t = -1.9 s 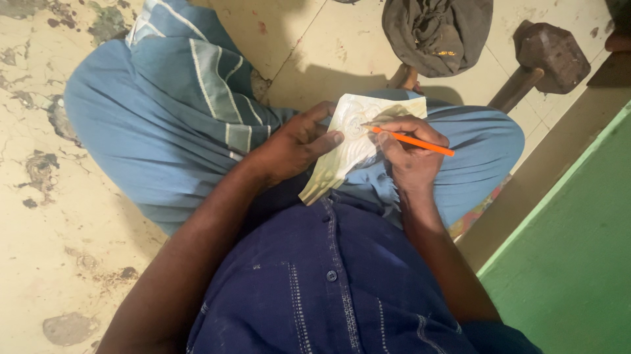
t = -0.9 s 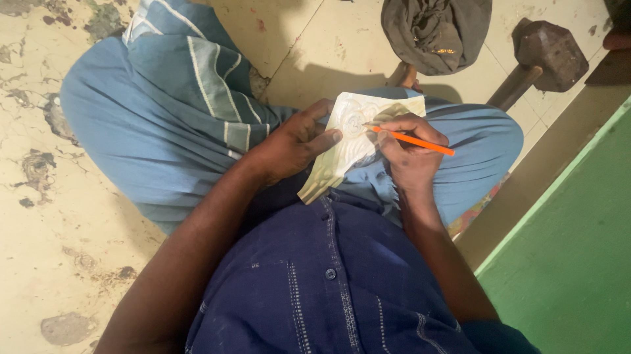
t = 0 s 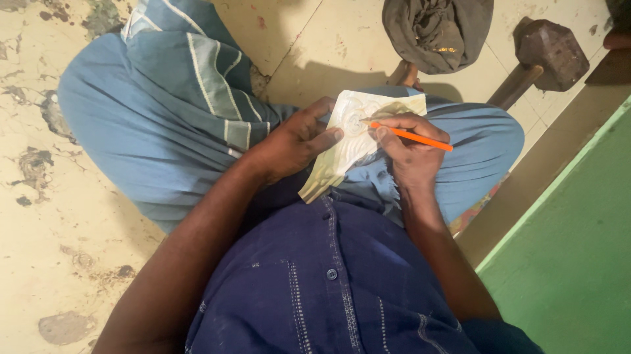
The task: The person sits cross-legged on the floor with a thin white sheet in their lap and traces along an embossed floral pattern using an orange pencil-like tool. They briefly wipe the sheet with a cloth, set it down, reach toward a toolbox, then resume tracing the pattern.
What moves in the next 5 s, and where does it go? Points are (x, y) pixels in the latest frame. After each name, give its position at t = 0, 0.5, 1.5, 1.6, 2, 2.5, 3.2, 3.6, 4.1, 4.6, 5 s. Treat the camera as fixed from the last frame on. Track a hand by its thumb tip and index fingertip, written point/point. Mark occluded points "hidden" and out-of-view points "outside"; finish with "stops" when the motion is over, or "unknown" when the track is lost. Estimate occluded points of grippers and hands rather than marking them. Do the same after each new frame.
orange pencil: (408, 136) (409, 134) (413, 136) (414, 135) (412, 136) (412, 135) (414, 137) (414, 135) (415, 137) (428, 135) (438, 133)
right hand: (379, 124)/(381, 117) (382, 123)/(382, 116) (385, 125)/(386, 118) (385, 124)/(389, 117) (386, 127)/(388, 121) (385, 125)/(388, 120) (387, 130)/(388, 122) (387, 126)/(389, 119) (389, 128)/(390, 122) (409, 129)/(412, 123) (423, 128)/(424, 122)

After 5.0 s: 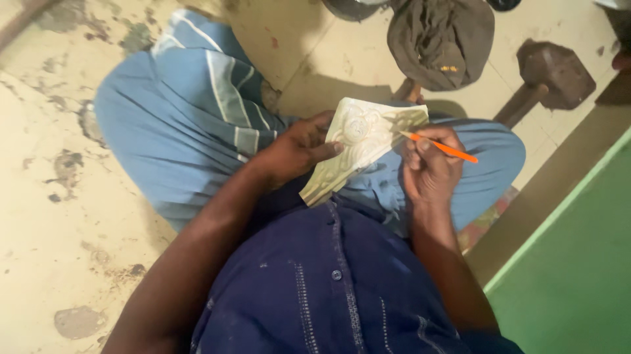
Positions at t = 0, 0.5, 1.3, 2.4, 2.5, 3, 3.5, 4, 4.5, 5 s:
embossed pale triangular sheet: (357, 143) (368, 130) (351, 127) (345, 137) (346, 138) (352, 142) (315, 117) (324, 142) (330, 131) (332, 122)
orange pencil: (440, 147) (508, 157) (493, 162) (471, 140) (471, 142) (490, 151) (487, 155) (411, 202) stops
grey-brown cloth rag: (441, 41) (441, 41) (441, 41) (441, 41) (441, 41) (441, 41) (441, 41) (447, 33) (432, 37) (497, 116)
left hand: (343, 148)/(355, 119) (345, 120)/(368, 69) (319, 124)/(343, 70) (318, 154)/(332, 80) (321, 154)/(330, 81) (317, 156)/(323, 99) (291, 129)/(299, 86) (308, 129)/(317, 104) (319, 116)/(325, 90) (321, 100)/(328, 85)
right hand: (425, 142)/(426, 136) (464, 120)/(466, 99) (438, 116)/(440, 98) (429, 110)/(428, 100) (427, 112)/(425, 102) (436, 119)/(434, 109) (447, 135)/(444, 116) (482, 22)/(485, 20) outside (552, 130)/(533, 104)

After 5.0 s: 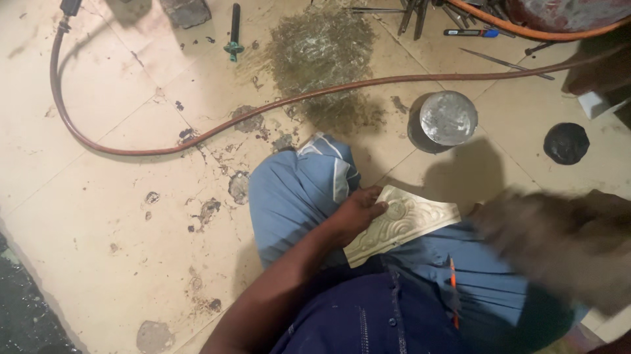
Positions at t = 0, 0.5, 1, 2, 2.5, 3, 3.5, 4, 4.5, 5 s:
embossed pale triangular sheet: (400, 221) (382, 231) (376, 239) (381, 240) (384, 236) (388, 234) (382, 236) (379, 241) (379, 238) (383, 236)
grey-brown cloth rag: (552, 246) (462, 264) (455, 271) (456, 269) (462, 272) (464, 268) (462, 267) (462, 269) (460, 269) (465, 273)
left hand: (394, 203)/(402, 193) (391, 204)/(396, 202) (392, 207)/(398, 211) (385, 205)/(386, 207) (388, 203)/(392, 203) (388, 204)/(391, 206) (390, 203)/(392, 206) (388, 201)/(392, 203) (390, 201)/(395, 202) (390, 204)/(397, 206)
right hand: (602, 266)/(580, 240) (419, 226)/(414, 207) (402, 230)/(392, 212) (404, 227)/(395, 212) (407, 226)/(399, 207) (404, 234)/(391, 223) (401, 220)/(398, 201) (398, 233)/(403, 195) (397, 232)/(399, 198) (408, 232)/(417, 202)

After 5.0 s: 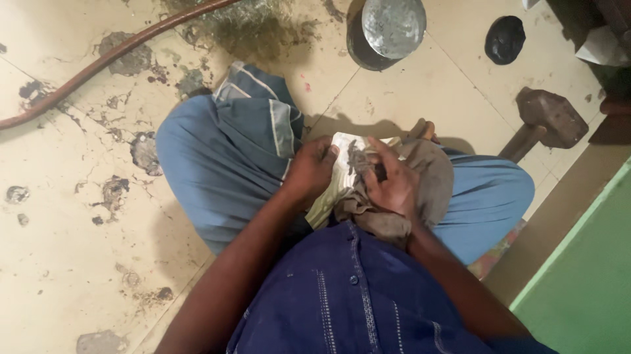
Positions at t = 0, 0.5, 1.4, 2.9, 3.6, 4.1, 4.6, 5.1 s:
embossed pale triangular sheet: (342, 176) (338, 177) (341, 174) (349, 165) (341, 165) (348, 143) (374, 178) (371, 182)
orange pencil: hidden hidden hidden (420, 204) (420, 204) (416, 228) (494, 223) (434, 193)
grey-brown cloth rag: (420, 191) (417, 189) (417, 189) (590, 105) outside (547, 196) stops
left hand: (345, 139)/(351, 140) (344, 139)/(344, 145) (343, 139)/(348, 140) (339, 136)/(351, 134) (327, 149)/(338, 143) (321, 126)/(334, 117) (363, 157)/(375, 147) (372, 173)/(379, 145)
right hand: (365, 165)/(372, 131) (357, 169)/(356, 131) (364, 153)/(373, 114) outside outside (407, 218)/(418, 198) (492, 209)/(490, 198) (415, 172)/(409, 163)

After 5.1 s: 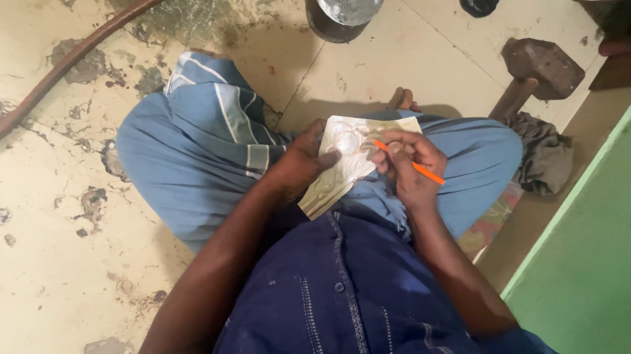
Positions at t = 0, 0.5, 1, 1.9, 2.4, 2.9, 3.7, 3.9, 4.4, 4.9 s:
orange pencil: (407, 161) (389, 151) (385, 150) (384, 150) (381, 150) (386, 153) (389, 151) (383, 150) (388, 153) (396, 153)
left hand: (348, 151)/(352, 120) (348, 162)/(354, 120) stops
right hand: (393, 144)/(385, 135) (370, 143)/(367, 133) (364, 141)/(365, 136) (365, 140)/(364, 134) (361, 141)/(362, 136) (366, 143)/(366, 137) (367, 141)/(368, 135) (362, 141)/(363, 135) (368, 143)/(368, 137) (368, 150)/(366, 142)

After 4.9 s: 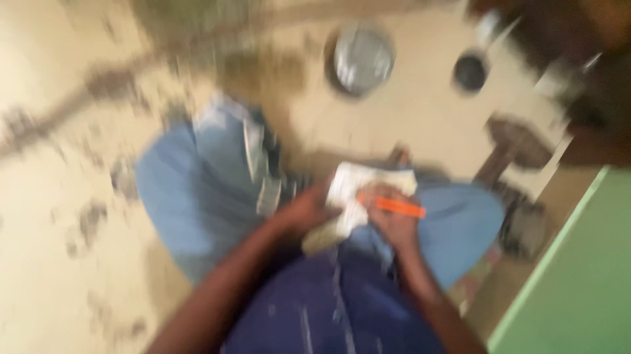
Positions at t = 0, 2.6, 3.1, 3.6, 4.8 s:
embossed pale triangular sheet: (350, 200) (311, 90) (327, 168) (356, 173) (357, 202)
orange pencil: (394, 206) hidden (435, 169) (449, 184) (397, 205)
left hand: (348, 208)/(354, 167) (285, 103)/(269, 64) (324, 172)/(326, 140) (348, 173)/(354, 146) (356, 197)/(361, 169)
right hand: (366, 198)/(365, 190) (427, 132)/(425, 114) (422, 160)/(425, 147) (444, 171)/(443, 160) (380, 196)/(380, 188)

